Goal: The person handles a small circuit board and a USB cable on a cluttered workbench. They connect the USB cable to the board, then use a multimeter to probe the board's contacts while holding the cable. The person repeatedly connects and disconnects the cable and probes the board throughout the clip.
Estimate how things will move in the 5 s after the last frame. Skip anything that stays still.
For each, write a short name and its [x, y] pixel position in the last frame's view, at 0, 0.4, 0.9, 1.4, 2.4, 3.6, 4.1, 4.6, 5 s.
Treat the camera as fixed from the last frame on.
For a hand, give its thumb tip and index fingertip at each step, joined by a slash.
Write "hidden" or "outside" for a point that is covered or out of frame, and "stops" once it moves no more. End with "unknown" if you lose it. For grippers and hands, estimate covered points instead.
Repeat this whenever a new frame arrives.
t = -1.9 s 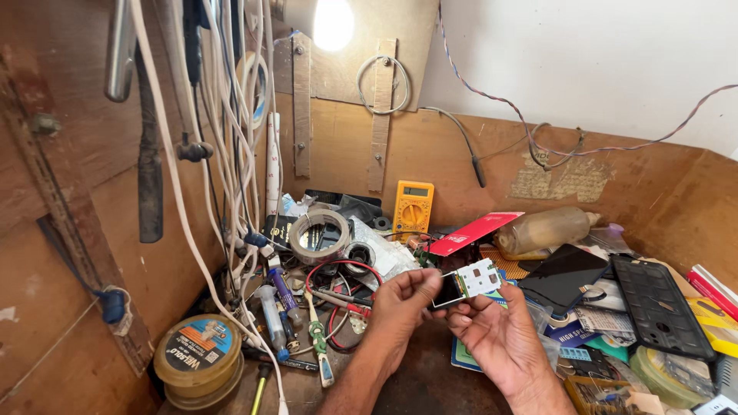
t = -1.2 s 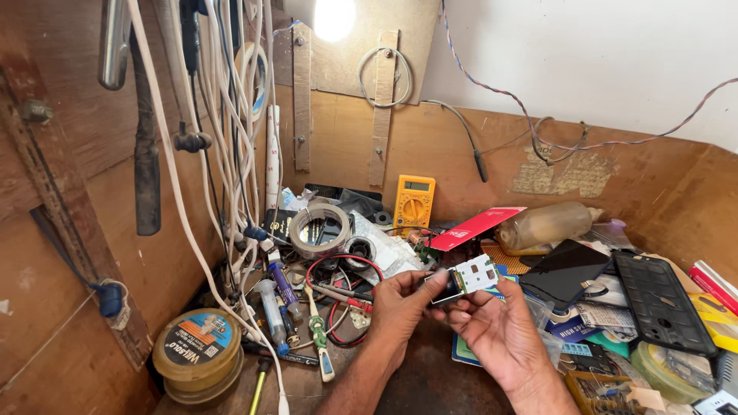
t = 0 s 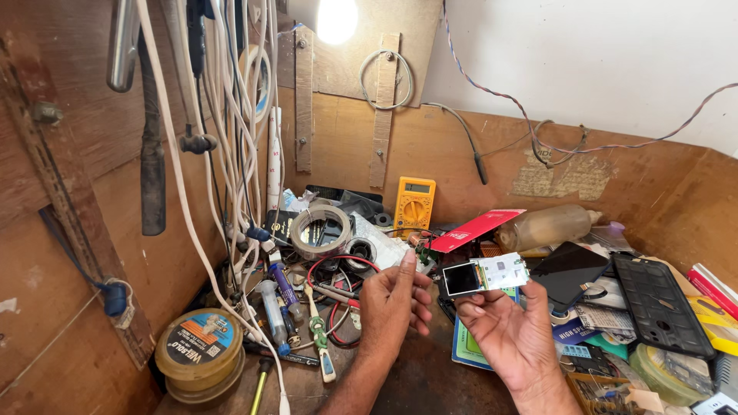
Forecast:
small phone circuit board with screen: [484, 276] [456, 285] [421, 293] [405, 285] [410, 331] [403, 357] stops
black phone battery: hidden hidden [426, 309] [456, 305] [446, 329] stops
left hand: [409, 257]/[425, 287] [411, 263]/[433, 292] [412, 277]/[442, 292] [413, 278]/[416, 274] [401, 339]/[387, 321] [73, 322]/outside [89, 316]/[9, 332] [74, 308]/outside outside
right hand: [529, 279]/[483, 273] [480, 285]/[467, 281] [422, 334]/[438, 299] [466, 290]/[479, 282] [473, 295]/[482, 289] outside outside outside [470, 305]/[447, 317]

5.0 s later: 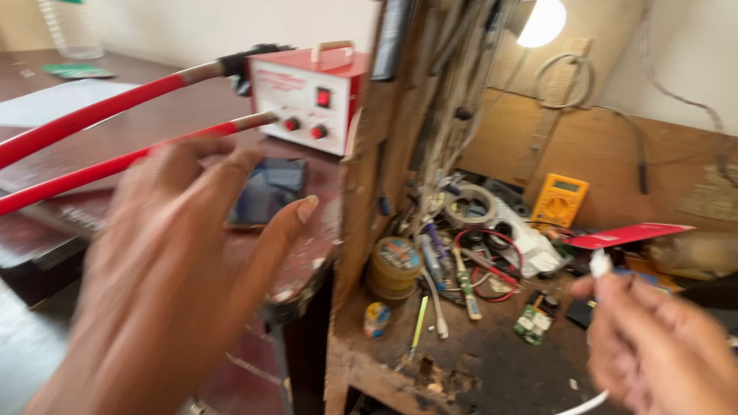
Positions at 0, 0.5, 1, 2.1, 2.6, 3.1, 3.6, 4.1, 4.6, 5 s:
small phone circuit board with screen: [535, 317] [535, 317] [520, 321] [530, 271] [534, 267] [539, 269] [540, 267] [539, 263] [546, 263] [543, 268]
white USB cable: [588, 403] [600, 390] [588, 406] [565, 305] [567, 303] [570, 301] [571, 304] [570, 301] [585, 322] [571, 306]
left hand: [325, 194]/[263, 127] [541, 273]/[534, 260] [524, 323]/[507, 297] [542, 283]/[529, 259] [548, 277]/[537, 260] [551, 279]/[540, 264] [551, 277]/[543, 259] [553, 275]/[542, 256] [553, 273]/[547, 256] [553, 281]/[545, 261]
right hand: [611, 289]/[583, 296] [629, 286]/[619, 296] [613, 303]/[612, 304] [569, 312]/[565, 319] [571, 309]/[566, 313] [573, 308]/[565, 313] [572, 307]/[563, 312] [570, 304]/[563, 310] [571, 308]/[580, 307] [566, 312]/[573, 311]

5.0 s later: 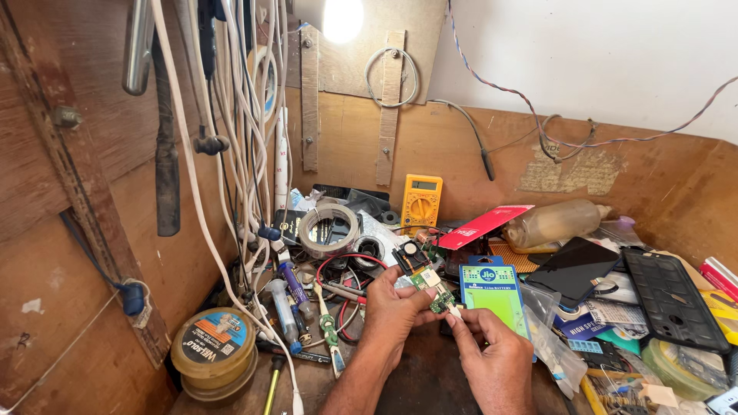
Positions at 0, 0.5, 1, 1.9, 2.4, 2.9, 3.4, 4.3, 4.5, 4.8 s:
small phone circuit board with screen: [423, 277] [424, 278] [416, 267] [413, 288] [400, 278] [415, 235] [430, 279] stops
black phone battery: [445, 329] [445, 329] [445, 329] [445, 329] [445, 329] [459, 312] [475, 283] [442, 280] stops
white USB cable: [455, 312] [455, 314] [488, 391] [477, 360] [472, 349] [455, 318] [409, 317] [385, 312] stops
left hand: [434, 290]/[424, 268] [433, 291]/[425, 269] [422, 270]/[417, 259] [416, 296]/[410, 293] [406, 299]/[395, 271] [429, 253]/[411, 221] [430, 273]/[428, 249] [433, 281]/[432, 259] [433, 283]/[434, 258] [436, 289]/[436, 255]
right hand: [452, 320]/[459, 315] [453, 320]/[458, 317] [456, 308]/[450, 319] [448, 279]/[442, 270] [465, 283]/[465, 271] [440, 335]/[454, 291] [491, 285]/[487, 278] [439, 300]/[443, 276] stops

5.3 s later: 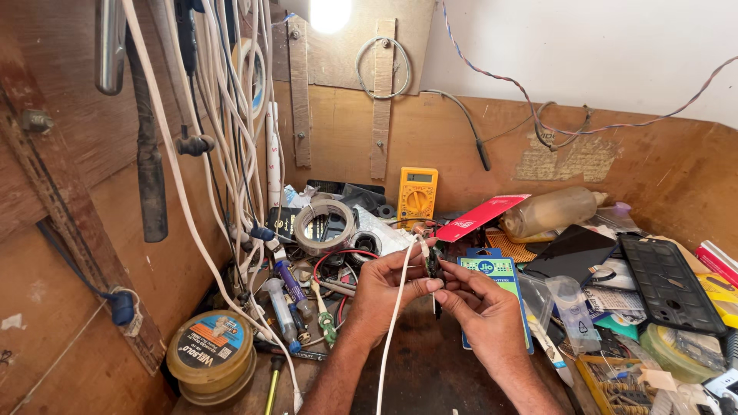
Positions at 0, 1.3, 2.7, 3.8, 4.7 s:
small phone circuit board with screen: [432, 277] [437, 278] [453, 279] stops
white USB cable: [393, 317] [412, 327] [465, 316] stops
left hand: [435, 286]/[431, 245] [441, 288]/[435, 248] [465, 282]/[452, 251] [477, 283]/[459, 252] [477, 283]/[461, 251]
right hand: [440, 296]/[443, 262] [439, 294]/[442, 269] [467, 294]/[467, 280] [466, 295]/[462, 277] [468, 295]/[468, 277]

